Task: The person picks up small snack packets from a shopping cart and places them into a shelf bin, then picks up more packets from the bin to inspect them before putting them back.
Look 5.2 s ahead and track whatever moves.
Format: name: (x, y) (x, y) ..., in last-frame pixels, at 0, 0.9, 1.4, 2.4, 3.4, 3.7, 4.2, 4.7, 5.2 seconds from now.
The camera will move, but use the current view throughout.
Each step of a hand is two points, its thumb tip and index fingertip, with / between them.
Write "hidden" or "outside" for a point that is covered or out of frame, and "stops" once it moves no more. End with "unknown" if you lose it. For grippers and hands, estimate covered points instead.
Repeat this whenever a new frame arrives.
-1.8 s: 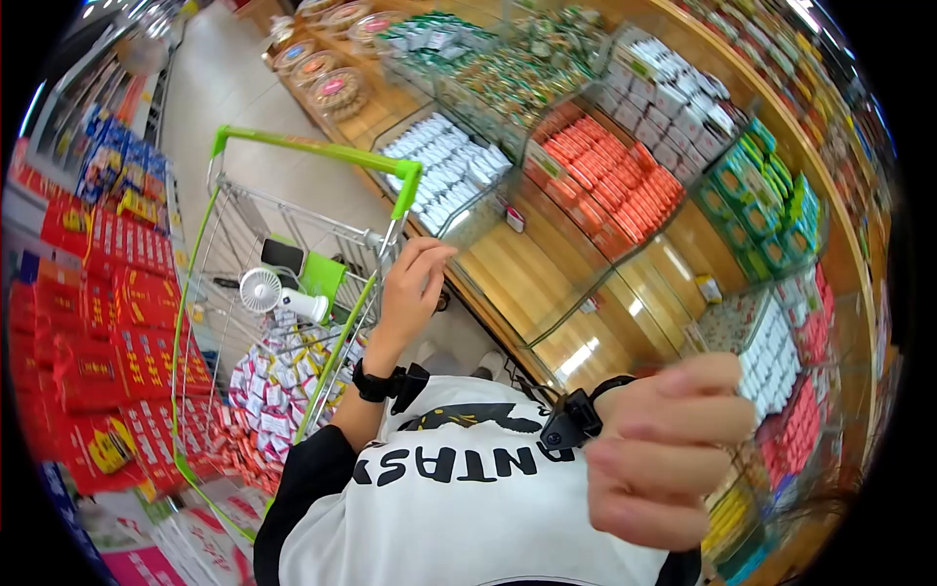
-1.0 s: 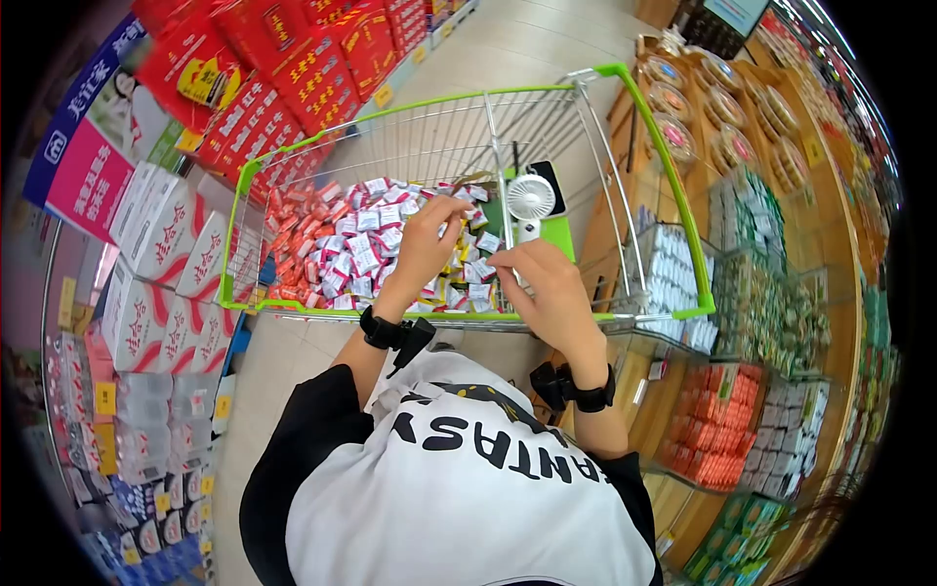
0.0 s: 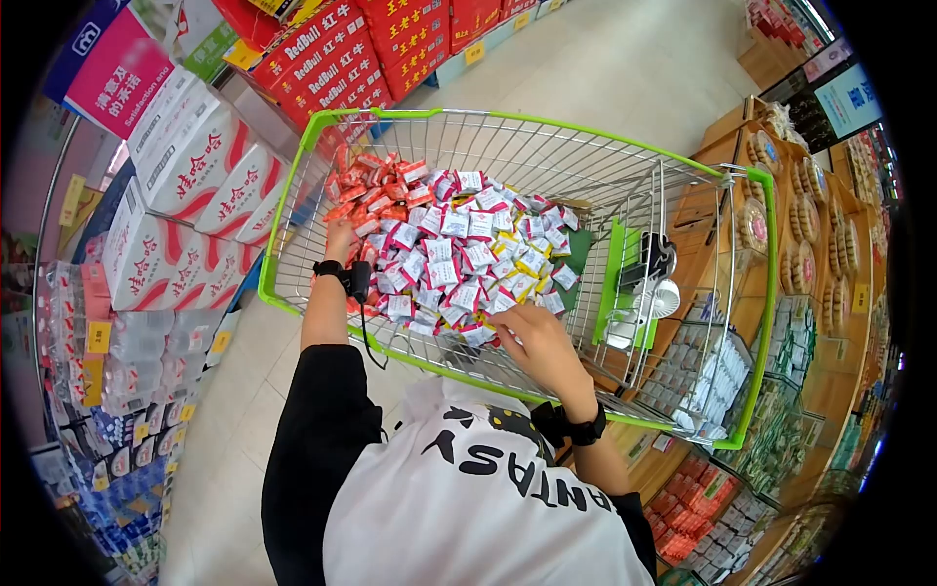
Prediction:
orange snack packet: hidden (335, 233) (485, 260) (522, 271) (528, 274) (515, 295) (590, 339) (670, 460) (693, 522)
orange snack packet: hidden hidden hidden (372, 198) (439, 205) (484, 233) (591, 308) (682, 444) (705, 513)
left hand: (350, 221)/(353, 219) (330, 215)/(339, 216) (456, 246)/(467, 255) (368, 183)/(371, 185) (430, 206)/(430, 199) (473, 224)/(479, 214) (571, 310)/(585, 288) (651, 479)/(682, 427) (682, 526)/(714, 504)
right hand: (504, 329)/(499, 320) (487, 314)/(484, 306) (464, 303)/(468, 251) (515, 292)/(511, 272) (525, 293)/(552, 262) (521, 307)/(532, 285) (598, 360)/(619, 340) (667, 464)/(688, 452) (684, 526)/(704, 524)

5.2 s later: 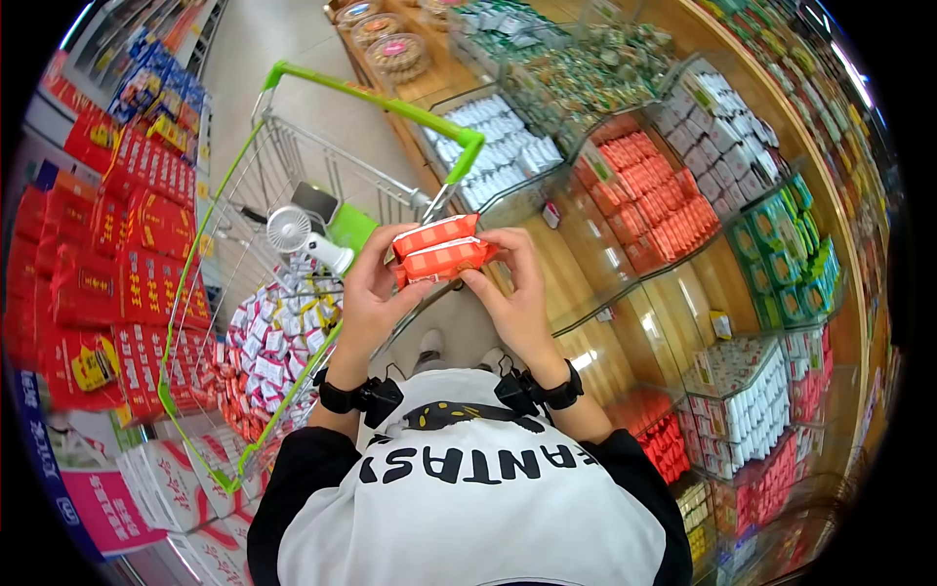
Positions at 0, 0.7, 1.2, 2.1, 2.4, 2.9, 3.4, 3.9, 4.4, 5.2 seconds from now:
orange snack packet: (444, 259) (581, 180) (626, 165) (604, 163) (606, 163) (618, 163) (611, 177) (646, 185) (685, 176) (678, 184)
orange snack packet: (435, 236) (586, 159) (633, 149) (612, 146) (615, 148) (627, 148) (620, 160) (654, 175) (691, 169) (683, 180)
left hand: (430, 282)/(415, 222) (568, 183)/(569, 136) (615, 164)/(623, 129) (587, 164)/(596, 129) (590, 163)/(598, 129) unknown
right hand: (462, 270)/(480, 233) (592, 196)/(624, 156) (633, 182)/(663, 155) (621, 188)/(654, 168) (622, 193)/(654, 170) (617, 189)/(651, 168) (620, 194)/(653, 168) (647, 188)/(666, 170) (685, 182)/(698, 171) (684, 194)/(694, 181)

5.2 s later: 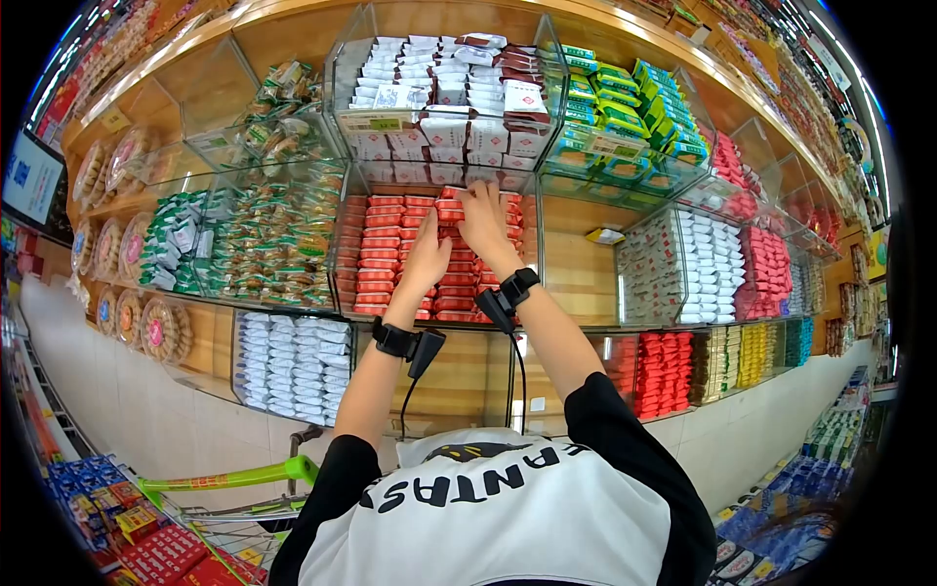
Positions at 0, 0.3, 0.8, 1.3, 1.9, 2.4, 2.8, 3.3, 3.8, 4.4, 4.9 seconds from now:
left hand: (447, 233)/(432, 204) (451, 230)/(435, 200) (453, 229)/(436, 199) (422, 261)/(422, 234) (439, 506)/(437, 495) (532, 572)/(526, 570) (534, 567)/(534, 567) (507, 579)/(502, 580) (458, 537)/(443, 532) outside/(431, 579) (476, 582)/(448, 581)
right hand: (466, 216)/(461, 192) (471, 212)/(466, 198) (473, 216)/(465, 201) (464, 234)/(456, 200) (407, 497)/(393, 498) (483, 551)/(473, 548) (494, 556)/(481, 553) (474, 542)/(468, 543) (512, 457)/(506, 456) stops

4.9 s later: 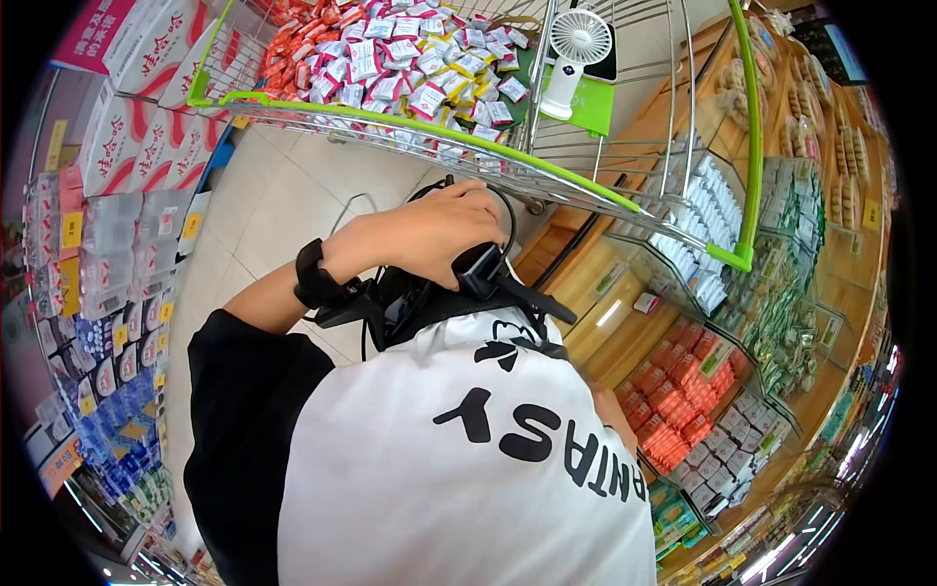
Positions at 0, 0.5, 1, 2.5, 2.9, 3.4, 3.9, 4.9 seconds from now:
left hand: (454, 271)/(494, 243) (477, 288)/(518, 256) (478, 283)/(523, 249) (397, 254)/(391, 256) (349, 300)/(362, 305) (417, 198)/(415, 201) (434, 184)/(446, 185) (278, 56)/(286, 55)
right hand: (578, 401)/(582, 398) (575, 403)/(579, 398) (574, 403)/(577, 398) (585, 357)/(594, 365) (554, 329)/(568, 328) (628, 361)/(630, 354) (588, 355)/(593, 342) (455, 106)/(454, 98)

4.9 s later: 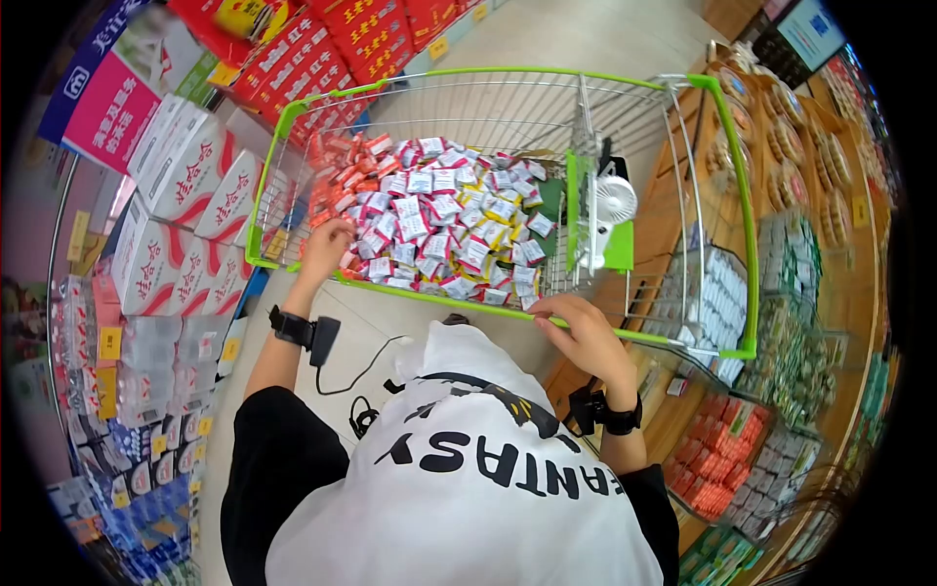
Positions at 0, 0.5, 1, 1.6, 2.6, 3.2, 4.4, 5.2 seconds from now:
pair of orange snack packets: hidden hidden hidden (336, 240) (519, 262) (648, 368) (740, 439) (755, 444)
left hand: (345, 232)/(351, 230) (317, 223)/(319, 226) (336, 242)/(337, 251) (341, 225)/(343, 232) (503, 258)/(531, 250) (629, 336)/(639, 334) (740, 431)/(748, 417) (747, 443)/(761, 430)
right hand: (543, 318)/(539, 308) (462, 248)/(461, 241) (451, 232)/(450, 227) (450, 245)/(450, 240) (544, 281)/(560, 243) (655, 389)/(685, 369) (739, 458)/(749, 445) (746, 453)/(764, 445)

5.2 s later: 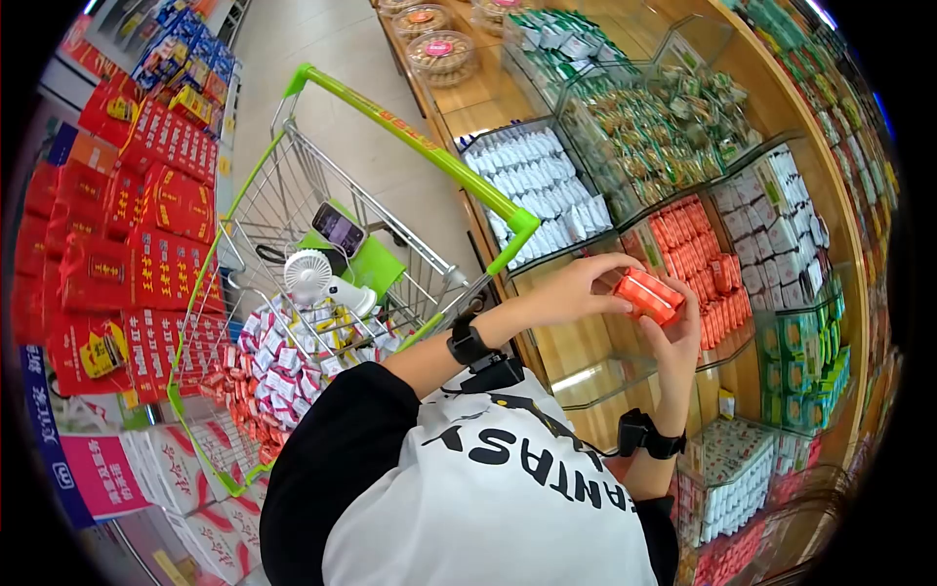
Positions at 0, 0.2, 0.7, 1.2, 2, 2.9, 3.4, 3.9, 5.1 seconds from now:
pair of orange snack packets: (647, 296) (632, 300) (631, 308) (636, 351) (776, 260) (718, 279) (717, 277) (715, 279) (738, 304)
left hand: (627, 311)/(641, 271) (620, 312)/(637, 275) (622, 322)/(638, 283) (616, 362)/(630, 327) (742, 260)/(773, 232) (700, 279)/(712, 259) (699, 278)/(707, 260) (698, 280)/(706, 262) (575, 334)/(586, 334)
right hand: (643, 318)/(667, 278) (634, 313)/(647, 281) (636, 325)/(644, 280) (639, 373)/(638, 330) (765, 269)/(784, 259) (721, 291)/(731, 279) (724, 292)/(729, 281) (719, 291)/(728, 279) (607, 375)/(611, 357)

